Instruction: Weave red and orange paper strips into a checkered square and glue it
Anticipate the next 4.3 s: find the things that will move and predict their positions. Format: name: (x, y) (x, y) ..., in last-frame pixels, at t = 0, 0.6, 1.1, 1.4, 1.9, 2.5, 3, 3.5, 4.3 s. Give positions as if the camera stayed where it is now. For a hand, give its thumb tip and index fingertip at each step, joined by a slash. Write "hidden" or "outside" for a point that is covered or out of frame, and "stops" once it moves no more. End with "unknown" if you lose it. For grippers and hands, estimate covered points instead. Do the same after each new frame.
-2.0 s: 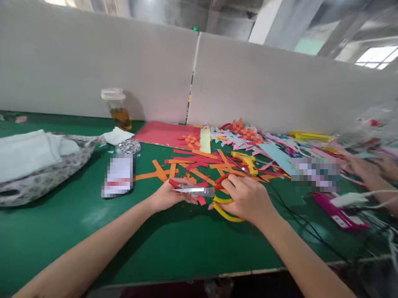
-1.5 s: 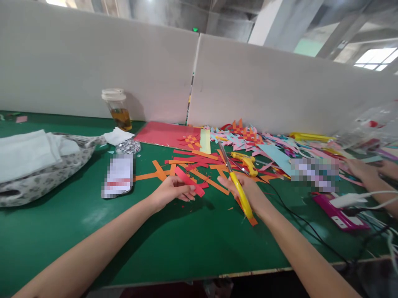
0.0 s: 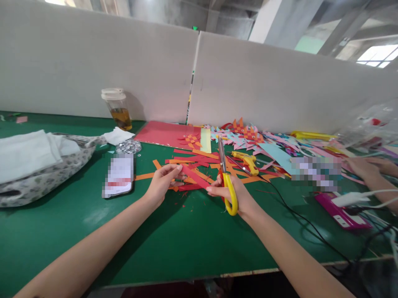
yellow and red handled scissors: (226, 176) (233, 170) (238, 169) (263, 159) (263, 162) (255, 164) (254, 166) (236, 173) (219, 182)
short red paper strip: (196, 177) (206, 171) (192, 191) stops
long red paper strip: (198, 160) (198, 160) (198, 160) (198, 160) (200, 158) (198, 158) (211, 166) (213, 186) (219, 213)
left hand: (182, 166)/(182, 170) (177, 162)/(178, 162) (168, 157)/(166, 149) (171, 150)/(171, 148) (183, 159)/(183, 163) (177, 157)/(178, 157) (211, 170)/(203, 168) (215, 196)/(214, 194) (218, 211)/(222, 213)
right hand: (206, 189)/(219, 184) (214, 181)/(226, 178) (222, 173)/(230, 176) (241, 162)/(250, 165) (244, 164)/(252, 167) (236, 168)/(244, 170) (239, 163)/(237, 169) (220, 178)/(227, 182) (219, 193)/(220, 181)

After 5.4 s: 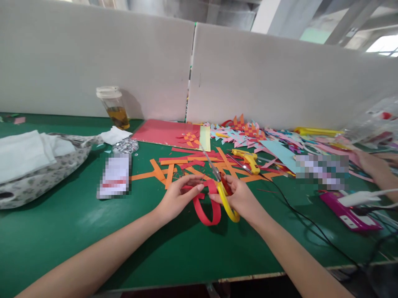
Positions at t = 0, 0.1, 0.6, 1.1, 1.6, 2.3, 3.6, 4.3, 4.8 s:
yellow and red handled scissors: (220, 184) (216, 188) (214, 191) (218, 186) (217, 186) (218, 186) stops
long red paper strip: (210, 223) (211, 240) (228, 245) (234, 232) (236, 230) (234, 225) (235, 226) (233, 225) (237, 226)
left hand: (203, 186)/(204, 179) (206, 191)/(206, 180) (206, 194)/(204, 184) (202, 186)/(201, 184) (200, 190)/(199, 191) (195, 194)/(199, 194) (199, 193)/(202, 197) (193, 192)/(198, 198) (196, 195)/(201, 196)
right hand: (210, 198)/(214, 183) (207, 204)/(209, 187) (205, 207)/(207, 191) (207, 202)/(212, 190) (208, 204)/(213, 189) (209, 202)/(214, 187) (209, 201)/(216, 186) (206, 201)/(214, 186) (211, 199)/(217, 186)

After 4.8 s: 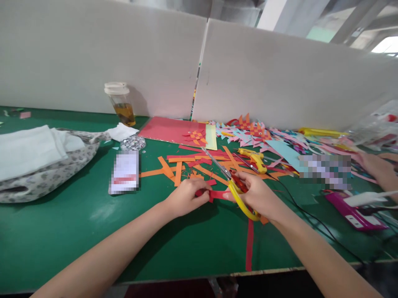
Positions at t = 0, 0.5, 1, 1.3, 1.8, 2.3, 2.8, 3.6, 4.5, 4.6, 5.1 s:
yellow and red handled scissors: (231, 182) (236, 180) (236, 180) (237, 175) (227, 181) (225, 184) (228, 186) (235, 184) (237, 182) (235, 182) (221, 183)
long red paper strip: (251, 223) (254, 223) (251, 221) (242, 213) (211, 174) (212, 180) (215, 183) (210, 211) (209, 186) (209, 184) (210, 191)
left hand: (208, 193)/(212, 194) (205, 188)/(213, 187) (210, 183)/(212, 188) (213, 182)/(210, 186) (197, 166)/(197, 170) (203, 173)/(203, 176) (205, 174)/(205, 177) (194, 165)/(192, 168) (189, 168)/(187, 164) (189, 167)/(187, 163) (189, 160)/(187, 163)
right hand: (224, 197)/(229, 184) (228, 194)/(233, 183) (226, 194)/(231, 181) (222, 187)/(229, 179) (222, 187)/(236, 181) (223, 191)/(232, 181) (224, 192)/(232, 182) (223, 192)/(227, 189) (219, 194)/(225, 186) (218, 190)/(224, 184) (211, 198)/(218, 190)

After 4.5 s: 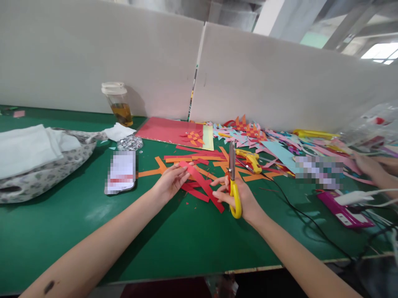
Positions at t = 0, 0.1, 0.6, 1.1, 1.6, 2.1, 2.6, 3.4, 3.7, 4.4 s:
yellow and red handled scissors: (233, 181) (231, 181) (216, 182) (224, 173) (223, 176) (242, 172) (220, 181) (219, 180) (220, 180) (223, 176)
long red paper strip: (205, 185) (205, 184) (206, 190) (217, 196) (213, 191) (202, 179) (203, 182) (202, 180) (202, 181) (202, 177)
left hand: (186, 168)/(184, 164) (185, 167)/(184, 163) (186, 160)/(184, 163) (212, 191)/(220, 185) (213, 199)/(221, 191) (198, 169)/(195, 170) (202, 175)/(197, 172) (195, 168)/(191, 167) (195, 168)/(191, 167) (190, 164)/(187, 165)
right hand: (214, 193)/(221, 185) (213, 189)/(219, 183) (207, 197)/(214, 189) (210, 181)/(216, 183) (212, 185)/(215, 184) (223, 168)/(225, 178) (201, 196)/(210, 184) (205, 191)/(213, 185) (206, 191)/(213, 183) (208, 187)/(216, 181)

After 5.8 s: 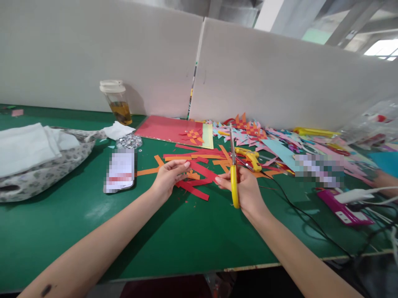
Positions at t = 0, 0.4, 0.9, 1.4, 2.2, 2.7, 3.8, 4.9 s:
yellow and red handled scissors: (234, 167) (235, 168) (233, 171) (231, 170) (226, 170) (229, 168) (250, 161) (215, 182)
long red paper strip: (203, 171) (201, 170) (201, 172) (201, 173) (201, 173) (200, 172) (217, 157) (183, 157)
left hand: (189, 163)/(187, 162) (204, 177)/(201, 176) (196, 168)/(193, 171) (194, 166)/(190, 169) (194, 167)/(190, 168) (193, 166)/(190, 168) (201, 176)/(203, 172) (193, 165)/(189, 167)
right hand: (216, 177)/(225, 172) (214, 179)/(226, 175) (212, 181)/(224, 176) (211, 181)/(222, 177) (210, 181)/(219, 175) (210, 181)/(223, 175) (226, 168)/(239, 168) (209, 188)/(221, 188)

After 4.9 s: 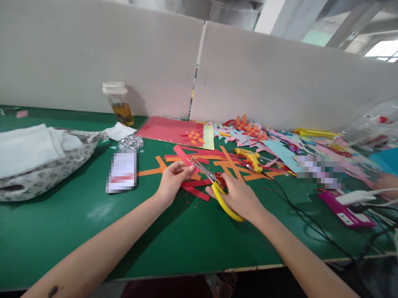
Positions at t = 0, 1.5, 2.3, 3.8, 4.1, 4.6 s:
long red paper strip: (185, 158) (179, 159) (185, 162) (189, 164) (192, 163) (193, 168)
left hand: (195, 166)/(190, 168) (194, 168)/(190, 169) (197, 173)/(194, 171) (199, 174)/(198, 170) (190, 163)/(188, 163) (192, 165)/(189, 168)

